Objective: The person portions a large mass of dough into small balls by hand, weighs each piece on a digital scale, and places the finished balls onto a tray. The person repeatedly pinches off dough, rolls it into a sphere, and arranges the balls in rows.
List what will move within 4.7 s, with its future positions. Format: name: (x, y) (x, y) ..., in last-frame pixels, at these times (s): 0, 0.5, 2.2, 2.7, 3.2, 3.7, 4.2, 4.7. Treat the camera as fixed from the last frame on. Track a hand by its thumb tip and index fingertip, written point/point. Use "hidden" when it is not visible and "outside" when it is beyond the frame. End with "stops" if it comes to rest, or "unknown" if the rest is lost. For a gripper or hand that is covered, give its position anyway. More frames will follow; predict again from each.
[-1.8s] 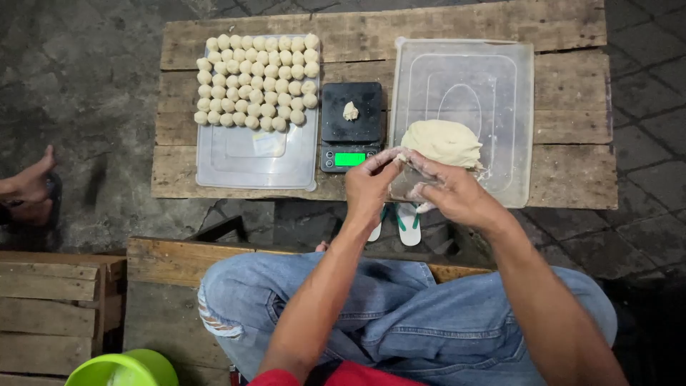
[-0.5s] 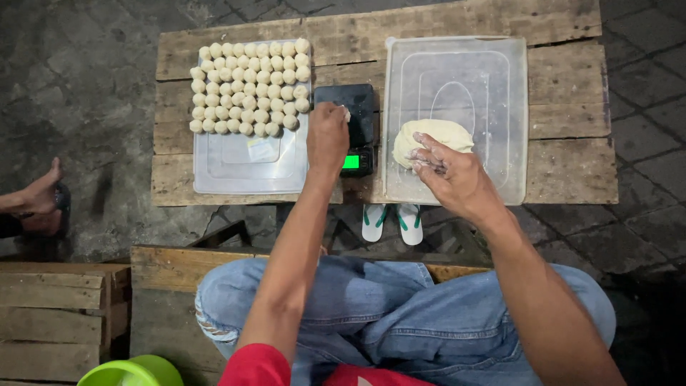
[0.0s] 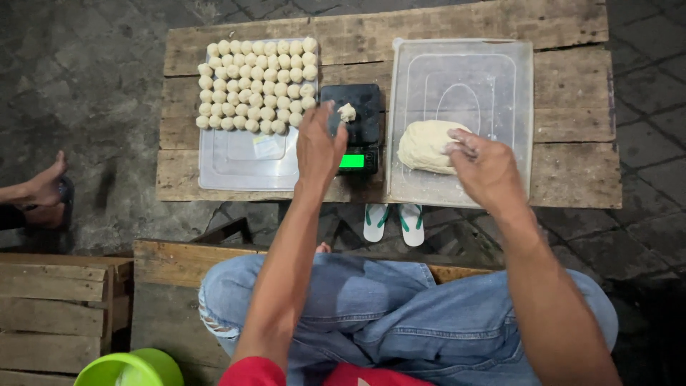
small dough portion: (347, 112) (347, 112) (347, 112) (347, 112) (350, 114) (346, 117) (350, 121) (381, 150)
left hand: (343, 127)/(335, 105) (398, 251)/(398, 244) (414, 250)/(405, 237) (418, 247)/(414, 241) (427, 247)/(418, 240) (429, 245)/(418, 236) (428, 240)/(421, 232) (336, 150)/(352, 141)
right hand: (450, 159)/(448, 141) (457, 149)/(466, 146) (521, 210)/(504, 189) (414, 147)/(415, 136) (352, 110)/(354, 101) (345, 127)/(350, 110) (351, 129)/(346, 118) (377, 158)/(383, 142)

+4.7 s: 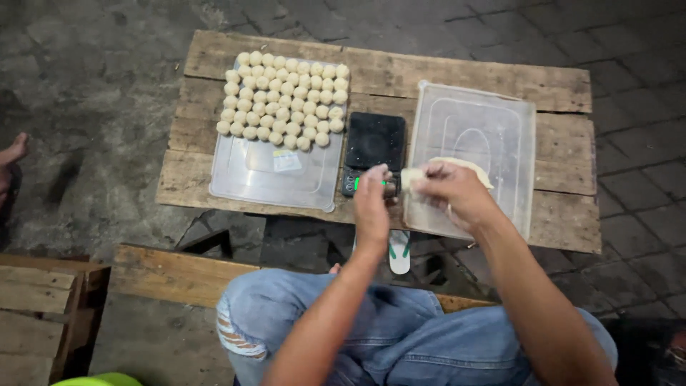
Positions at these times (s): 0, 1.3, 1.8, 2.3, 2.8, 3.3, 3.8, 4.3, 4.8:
small dough portion: (413, 178) hidden hidden hidden hidden hidden (439, 184) (381, 147) (386, 139)
left hand: (380, 173)/(391, 166) (434, 161)/(471, 154) (411, 147)/(459, 139) (433, 202)/(442, 198) (451, 210)/(445, 153) (445, 160)/(455, 150) (436, 167)/(444, 170) (381, 158)/(382, 134) (353, 116)/(354, 119)
right hand: (413, 185)/(418, 170) (460, 175)/(467, 132) (427, 226)/(421, 196) (415, 218)/(425, 164) (434, 196)/(435, 148) (422, 198)/(422, 146) (496, 156)/(494, 127) (494, 145)/(490, 126) (494, 141)/(501, 129)

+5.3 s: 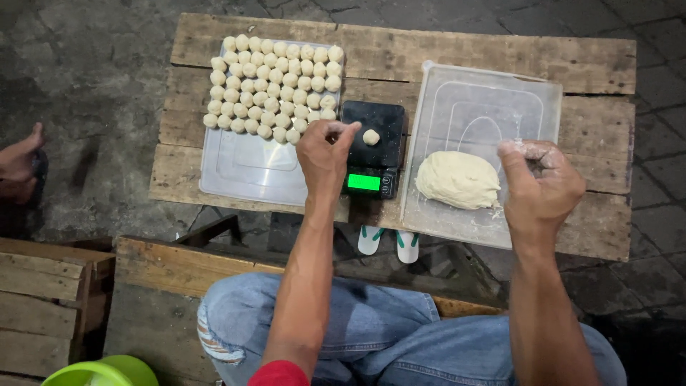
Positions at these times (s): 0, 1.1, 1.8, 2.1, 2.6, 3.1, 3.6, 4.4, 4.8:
small dough portion: (371, 137) (372, 141) (325, 130) stops
left hand: (354, 125)/(346, 130) (374, 150)/(364, 133) (325, 137)/(316, 120) (329, 140)/(319, 127) (340, 149)/(333, 136) (413, 279)/(397, 276) (397, 262)/(397, 272) (426, 270)/(426, 266) (467, 219)/(467, 188)
right hand: (506, 144)/(514, 150) (510, 142)/(500, 164) (509, 142)/(501, 164) (513, 141)/(504, 163) (544, 144)/(541, 142) (500, 216)/(500, 214) (462, 268)/(465, 257) (467, 263)/(463, 255) (497, 197)/(505, 182)

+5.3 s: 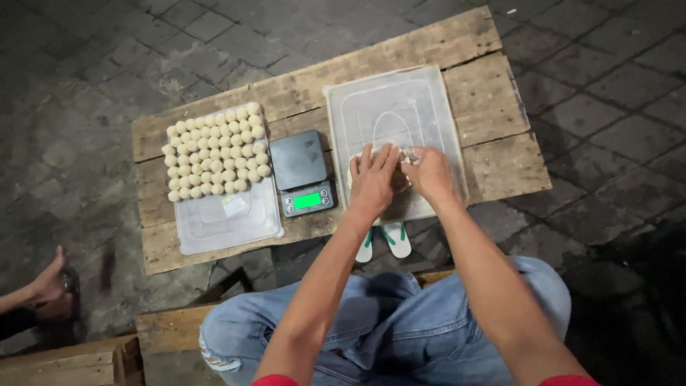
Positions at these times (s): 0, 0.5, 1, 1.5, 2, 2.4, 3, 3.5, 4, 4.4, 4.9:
small dough portion: hidden hidden (410, 166) (421, 143) (388, 156) (368, 157) (297, 160) stops
tiny pinch of dough: hidden hidden hidden hidden hidden hidden hidden hidden hidden (410, 172) (376, 152)
left hand: (386, 185)/(395, 152) (383, 181)/(394, 148) (390, 182)/(397, 153) (407, 187)/(390, 148) (394, 158)/(387, 145) (369, 157)/(363, 153) (291, 161)/(293, 162) (350, 188)/(346, 171) (396, 191)/(398, 169) (398, 197)/(396, 171) (380, 170)/(362, 153)
right hand: (399, 168)/(407, 154) (401, 168)/(412, 151) (406, 165)/(412, 158) (424, 143)/(428, 139) (410, 138)/(391, 158) (413, 149)/(414, 141) (418, 148)/(419, 142) (416, 169)/(418, 156) (403, 174)/(411, 166) (404, 164)/(410, 158) (397, 144)/(386, 148)

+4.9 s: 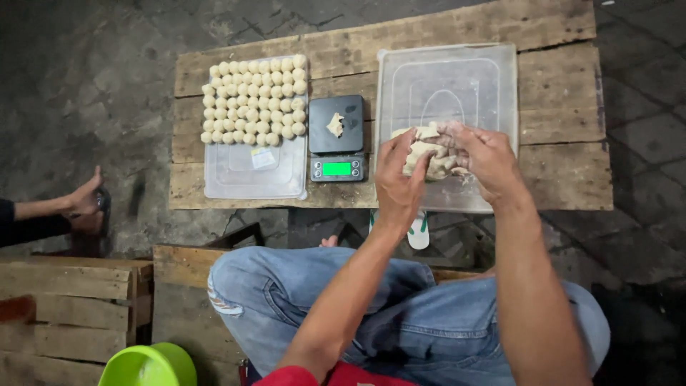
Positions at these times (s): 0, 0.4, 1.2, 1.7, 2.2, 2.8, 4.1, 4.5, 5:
tiny pinch of dough: (427, 132) (414, 148) (406, 152) (352, 137) hidden hidden hidden hidden hidden
left hand: (428, 152)/(412, 129) (408, 150)/(406, 144) (401, 152)/(396, 145) (355, 140)/(349, 137) (331, 144)/(321, 119) (394, 213)/(394, 202) (440, 195)/(437, 157) (440, 183)/(417, 150) (422, 175)/(418, 165)
right hand: (453, 126)/(438, 129) (433, 143)/(422, 149) (421, 152)/(415, 144) (422, 157)/(428, 134) (445, 143)/(450, 131) (470, 151)/(476, 143) (453, 154)/(466, 144) (450, 160)/(460, 154) (411, 171)/(418, 186)

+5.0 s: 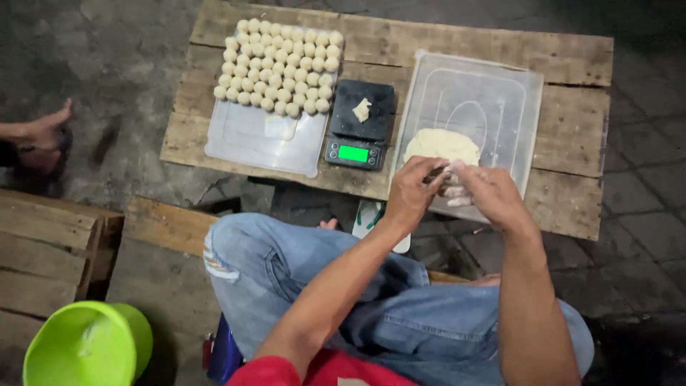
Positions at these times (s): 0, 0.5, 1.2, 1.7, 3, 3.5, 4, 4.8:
small dough portion: (362, 109) (362, 109) (362, 109) (362, 109) (362, 109) (362, 109) (362, 114) (384, 113)
left hand: (448, 176)/(445, 165) (431, 168)/(425, 161) (366, 112)/(363, 107) (363, 112)/(361, 116) (410, 242)/(413, 250) (421, 243)/(420, 247) (441, 246)/(431, 244) (412, 190)/(410, 190)
right hand: (444, 168)/(443, 185) (435, 178)/(436, 183) (455, 171)/(459, 169) (463, 172)/(467, 166) (481, 167)/(490, 165) (439, 145)/(449, 140) (354, 118)/(360, 99) (379, 118)/(398, 93)

